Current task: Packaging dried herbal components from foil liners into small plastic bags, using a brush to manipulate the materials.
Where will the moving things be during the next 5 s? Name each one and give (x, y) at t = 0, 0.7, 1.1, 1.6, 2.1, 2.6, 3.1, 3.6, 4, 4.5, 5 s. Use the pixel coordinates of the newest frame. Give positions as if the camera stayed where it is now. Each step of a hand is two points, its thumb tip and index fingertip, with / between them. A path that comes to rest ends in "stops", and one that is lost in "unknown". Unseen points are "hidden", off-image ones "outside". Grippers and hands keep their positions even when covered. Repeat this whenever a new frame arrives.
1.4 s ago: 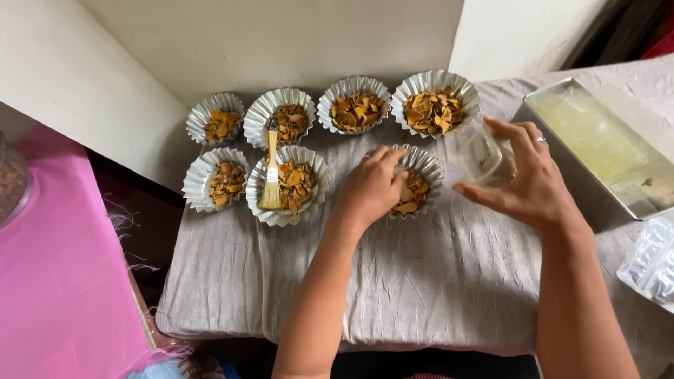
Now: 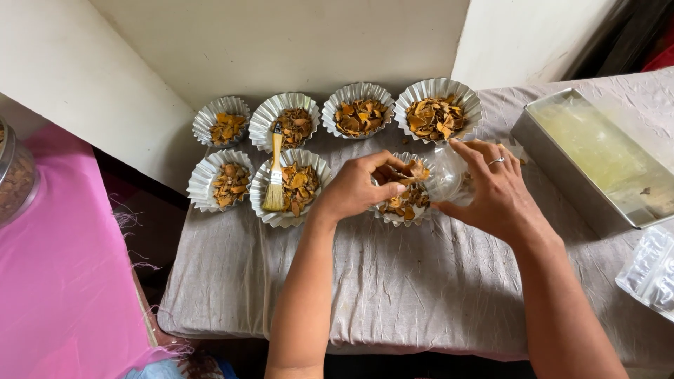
small clear plastic bag: (453, 175) (444, 180) (444, 175) (446, 171) (451, 173) (467, 159) (461, 178) (454, 185) (450, 187) (457, 177) (457, 174)
handful of dried orange herb pieces: (405, 174) (414, 162) (419, 173) (435, 172) (449, 174) (468, 161) (471, 186) (467, 190) (460, 193) (456, 178) (456, 177)
left hand: (404, 191)/(406, 175) (427, 172)/(418, 153) (416, 171)/(422, 162) (433, 173)/(425, 169) (438, 190)/(443, 182) (417, 212)/(416, 205) (388, 223)/(408, 202) (392, 202)/(403, 203) (428, 183)/(428, 169) (412, 175)/(427, 165) (406, 211)/(407, 202)
right hand: (438, 211)/(452, 142) (423, 213)/(447, 141) (421, 207)/(452, 139) (423, 207)/(455, 141) (428, 206)/(456, 141) (443, 189)/(485, 127) (443, 217)/(459, 150) (438, 218)/(453, 155) (431, 219)/(447, 153) (439, 212)/(461, 148) (441, 207)/(460, 147)

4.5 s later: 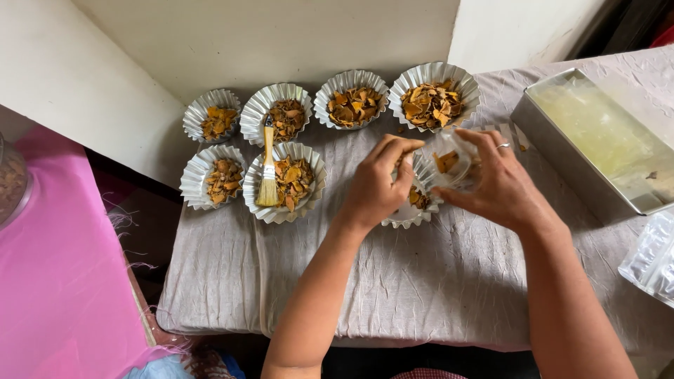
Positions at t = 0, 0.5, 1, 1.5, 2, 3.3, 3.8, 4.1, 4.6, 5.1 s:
small clear plastic bag: (454, 163) (454, 160) (453, 159) (450, 166) (443, 175) (446, 169) (446, 169) (447, 171) (447, 169) (447, 165)
handful of dried orange herb pieces: (453, 164) (453, 163) (451, 162) (447, 168) (436, 175) (438, 170) stops
left hand: (406, 162)/(421, 151) (403, 199)/(404, 190) (390, 195)/(399, 184) (389, 201)/(398, 199) (414, 169)/(418, 162) (392, 197)/(400, 190) (391, 191)/(399, 192) (424, 166)/(426, 168) (396, 179)/(404, 176) (395, 193)/(411, 195)
right hand: (436, 200)/(458, 132) (437, 195)/(457, 131) (438, 196)/(456, 131) (435, 200)/(451, 136) (427, 210)/(442, 142) (430, 206)/(448, 139) (430, 207)/(447, 141) (429, 212)/(444, 142) (431, 208)/(450, 138) (433, 202)/(448, 134)

